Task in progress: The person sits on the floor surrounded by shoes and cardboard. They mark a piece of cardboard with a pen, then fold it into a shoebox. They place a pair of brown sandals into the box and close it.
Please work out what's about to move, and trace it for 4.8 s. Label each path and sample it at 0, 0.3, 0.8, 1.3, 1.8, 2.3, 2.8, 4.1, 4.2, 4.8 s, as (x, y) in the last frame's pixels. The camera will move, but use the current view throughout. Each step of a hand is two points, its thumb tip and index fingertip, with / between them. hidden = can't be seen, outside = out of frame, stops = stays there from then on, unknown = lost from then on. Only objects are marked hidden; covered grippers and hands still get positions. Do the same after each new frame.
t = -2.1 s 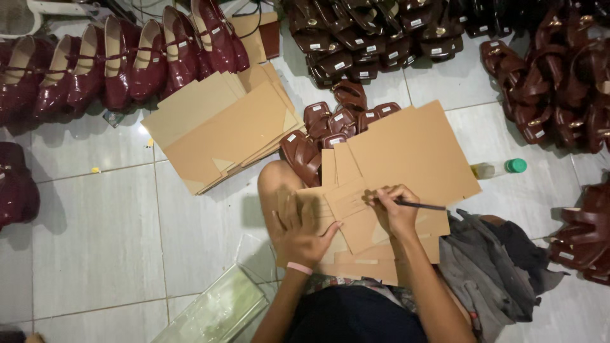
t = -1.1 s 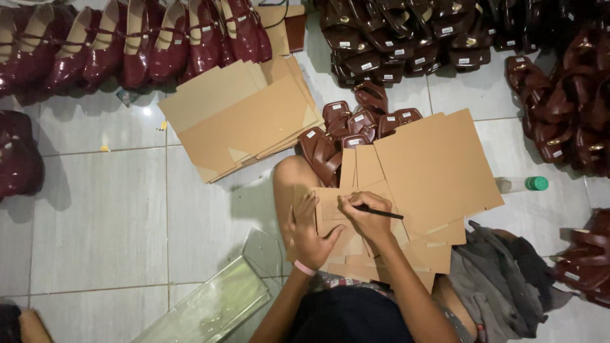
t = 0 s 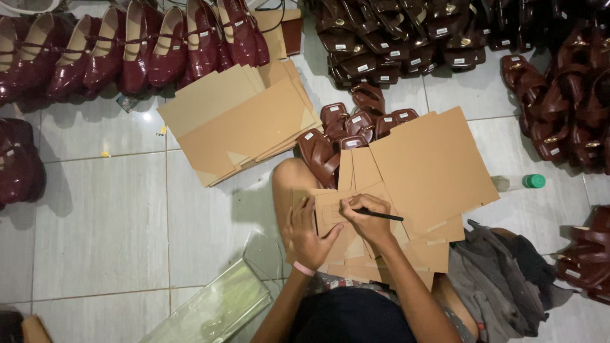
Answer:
black pen: (376, 214) (381, 214) (383, 218) (385, 215) (389, 215) (390, 217) (392, 216) (397, 215) (397, 214) hidden
left hand: (342, 226)/(313, 199) (347, 226)/(318, 199) (350, 223)/(323, 198) (353, 222)/(326, 196) (355, 222)/(328, 197) (357, 222)/(329, 197) (358, 223)/(330, 198) (359, 223)/(331, 198) (360, 223)/(331, 198) (350, 222)/(325, 194)
right hand: (343, 204)/(350, 210) (350, 205)/(357, 212) (349, 210)/(355, 216) (352, 207)/(359, 213) (356, 205)/(364, 213) (358, 207)/(365, 214) (361, 206)/(369, 215) (362, 202)/(370, 210) (365, 202)/(373, 210) (505, 87)/(521, 77)

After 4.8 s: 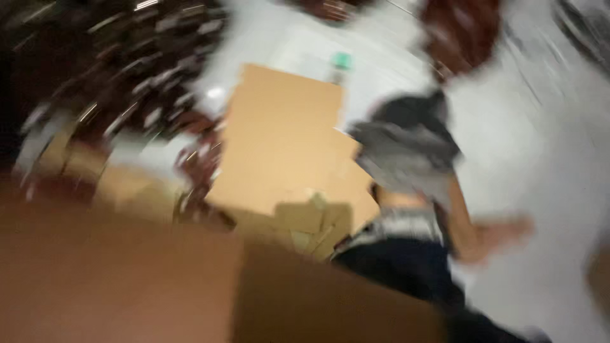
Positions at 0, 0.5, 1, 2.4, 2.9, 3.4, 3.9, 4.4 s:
black pen: hidden hidden (319, 118) (297, 187) (286, 198) (286, 204) (285, 199) (287, 193)
flat cardboard shoebox blank: (281, 148) (281, 148) (285, 164) (192, 324) stops
flat cardboard shoebox blank: hidden hidden hidden (285, 177) (281, 160) (277, 164) stops
left hand: (263, 237)/(219, 244) (267, 238)/(226, 246) (275, 234)/(243, 232) (274, 243)/(224, 241) (288, 220)/(243, 226) (282, 222)/(239, 229) stops
right hand: (170, 72)/(170, 52) (238, 72)/(230, 48) (300, 124)/(315, 102) (276, 207)/(273, 203) (258, 218)/(268, 216) (258, 220)/(268, 219) (260, 217)/(269, 216) (262, 215)/(273, 213)

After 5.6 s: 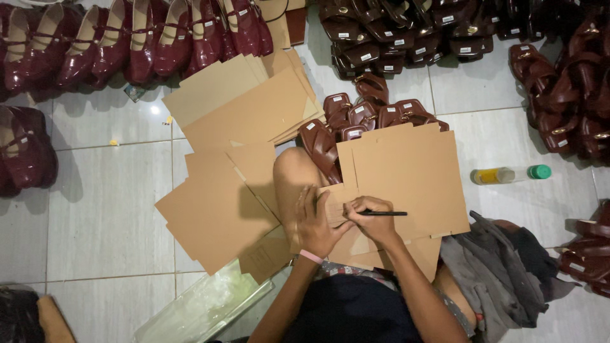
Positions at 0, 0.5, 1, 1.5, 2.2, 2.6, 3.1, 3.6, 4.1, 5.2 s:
black pen: (379, 213) (376, 217) (378, 216) (379, 215) (379, 213) (397, 208) (364, 202) (360, 202) (365, 200) (358, 209)
flat cardboard shoebox blank: (406, 186) (406, 186) (405, 186) (405, 186) (406, 186) (407, 185) (422, 185) stops
left hand: (352, 220)/(326, 192) (351, 219)/(326, 191) (352, 218)/(326, 191) (353, 220)/(326, 192) (333, 218)/(319, 190) (325, 224)/(315, 188) (343, 218)/(305, 186) (344, 220)/(299, 191) (344, 220)/(302, 192) (338, 217)/(301, 191)
right hand: (346, 206)/(353, 214) (347, 206)/(354, 213) (348, 205)/(355, 213) (350, 206)/(358, 213) (350, 205)/(360, 211) (361, 200)/(370, 210) (337, 194)/(345, 200) (331, 195)/(339, 201) (333, 193)/(342, 201) (328, 202)/(336, 209)

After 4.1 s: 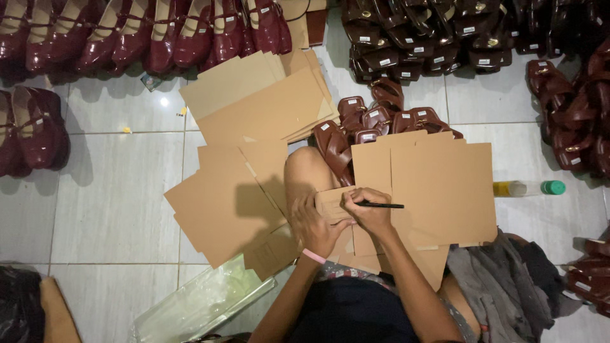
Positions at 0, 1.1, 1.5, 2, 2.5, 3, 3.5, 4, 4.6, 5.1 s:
black pen: (376, 205) (368, 213) (370, 213) (370, 212) (373, 209) (377, 208) (372, 209) (373, 208) (503, 209) (464, 208)
flat cardboard shoebox blank: (437, 194) (437, 194) (437, 194) (437, 194) (437, 194) (437, 194) (437, 194) (437, 194) (410, 195) (428, 199)
left hand: (353, 223)/(313, 193) (347, 220)/(313, 191) (348, 220)/(313, 191) (350, 220)/(312, 192) (349, 221)/(311, 192) (350, 222)/(311, 192) (350, 222)/(311, 192) (351, 223)/(312, 192) (331, 220)/(295, 191) (341, 235)/(331, 202)
right hand: (344, 195)/(353, 204) (339, 204)/(346, 212) (341, 203)/(349, 211) (343, 202)/(351, 210) (343, 203)/(351, 210) (344, 201)/(352, 211) (344, 202)/(353, 209) (343, 201)/(352, 208) (474, 174)/(476, 187) (433, 175)/(436, 185)

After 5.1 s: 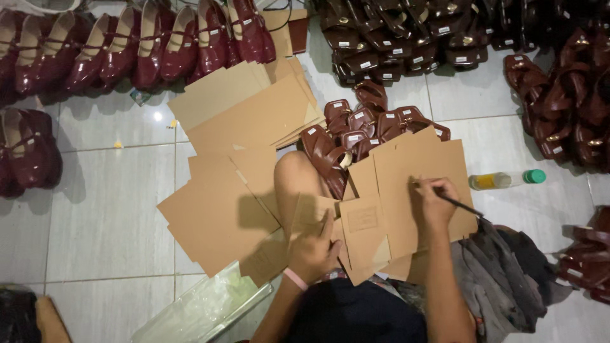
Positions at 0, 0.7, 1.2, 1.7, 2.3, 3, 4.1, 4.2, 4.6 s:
black pen: (454, 202) (361, 213) (358, 215) (358, 215) (376, 214) (363, 214) stops
flat cardboard shoebox blank: (417, 195) (416, 193) (414, 192) (415, 192) (416, 176) (421, 173) stops
left hand: (336, 236)/(324, 204) (314, 195)/(312, 188) (315, 196)/(314, 187) (315, 197)/(314, 189) (308, 204)/(305, 193) (314, 202)/(312, 195) stops
right hand: (422, 172)/(425, 182) (330, 203)/(339, 212) (329, 205)/(337, 212) (330, 204)/(338, 211) (341, 201)/(350, 210) (332, 206)/(341, 214) (335, 205)/(344, 212) stops

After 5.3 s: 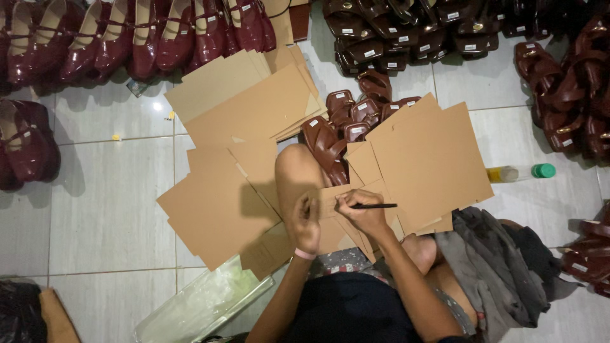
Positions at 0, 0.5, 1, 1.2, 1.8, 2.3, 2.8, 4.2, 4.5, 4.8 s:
black pen: (370, 206) (368, 207) (457, 193) (463, 167) (486, 175) (473, 215) hidden hidden hidden hidden
flat cardboard shoebox blank: (426, 168) (427, 169) (432, 171) (426, 176) (348, 144) (219, 205) (226, 191) (341, 234) (352, 225) (349, 224)
grey cloth: (499, 267) (499, 267) (499, 267) (499, 267) (499, 267) (499, 267) (587, 287) (572, 309) stops
left hand: (315, 196)/(314, 189) (315, 195)/(314, 189) (361, 221)/(333, 202) (359, 222)/(317, 193) (295, 222)/(260, 218) (205, 228)/(173, 244) (202, 194)/(198, 191) (268, 235)/(230, 196) (293, 271)/(317, 262) (305, 270)/(326, 266)
right hand: (337, 199)/(346, 207) (339, 197)/(349, 206) (448, 161)/(451, 160) (468, 147)/(491, 142) (479, 150)/(478, 142) (460, 194)/(475, 183) (545, 296)/(577, 300) (366, 292)/(359, 276) (335, 286)/(328, 275) (379, 240)/(376, 231)

